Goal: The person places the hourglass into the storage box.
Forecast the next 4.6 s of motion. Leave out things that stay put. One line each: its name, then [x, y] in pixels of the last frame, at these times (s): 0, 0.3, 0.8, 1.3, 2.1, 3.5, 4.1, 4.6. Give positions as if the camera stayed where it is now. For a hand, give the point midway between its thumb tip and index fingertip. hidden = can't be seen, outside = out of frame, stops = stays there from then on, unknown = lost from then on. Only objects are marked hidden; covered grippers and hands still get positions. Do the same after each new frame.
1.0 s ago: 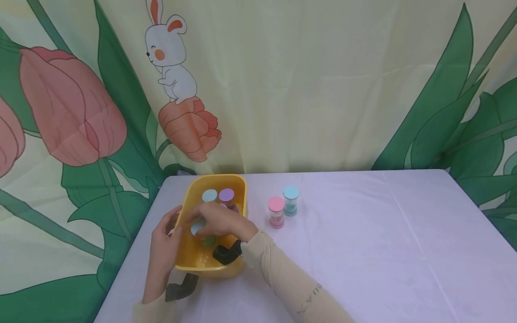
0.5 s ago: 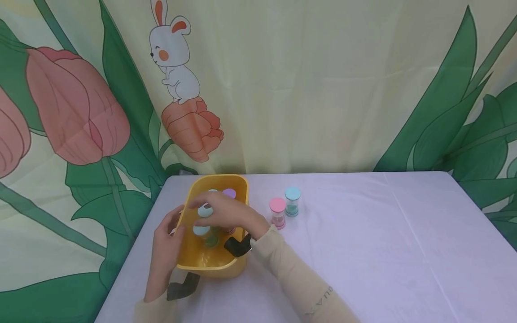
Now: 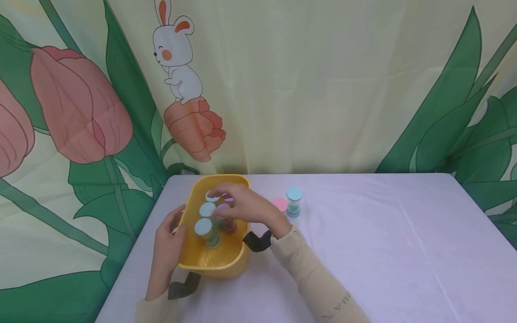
light blue hourglass: [294, 202] [294, 202] [294, 202] [294, 202] [294, 202] [294, 198] [293, 189] [287, 184]
right hand: [213, 206] [228, 201] [259, 195] [276, 196] [294, 192] [294, 190] [291, 183] [286, 177]

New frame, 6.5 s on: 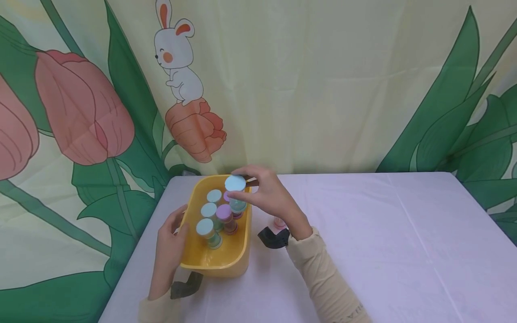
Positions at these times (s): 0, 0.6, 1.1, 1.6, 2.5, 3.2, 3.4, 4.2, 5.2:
light blue hourglass: [237, 194] [226, 205] [219, 213] [217, 219] [220, 225] [222, 230] [222, 232] [224, 236] [226, 235]
right hand: [232, 188] [220, 200] [213, 207] [210, 212] [213, 224] [216, 229] [217, 231] [218, 234] [232, 216]

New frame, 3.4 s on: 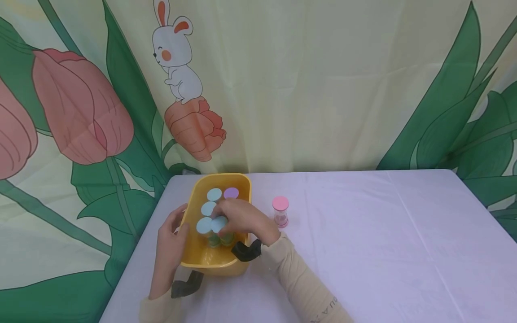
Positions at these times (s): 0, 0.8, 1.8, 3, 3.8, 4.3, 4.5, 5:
right hand: [217, 229] [218, 233] [232, 215] [275, 196] [278, 203] [279, 206] [278, 206] [274, 201]

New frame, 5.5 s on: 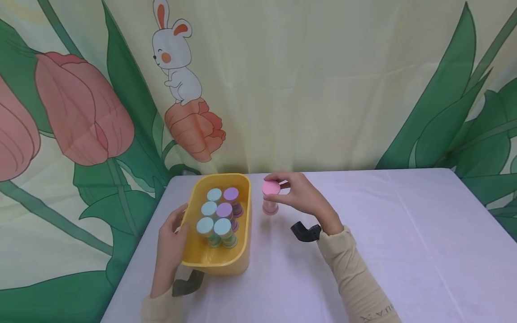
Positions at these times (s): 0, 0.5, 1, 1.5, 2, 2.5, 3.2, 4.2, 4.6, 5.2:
pink hourglass: [271, 197] [263, 193] [251, 197] [236, 203] [223, 212] [214, 222] [207, 232] [212, 240] [213, 242] [216, 246]
right hand: [268, 191] [259, 187] [246, 193] [228, 200] [217, 206] [207, 217] [198, 229] [201, 237] [204, 242] [206, 247]

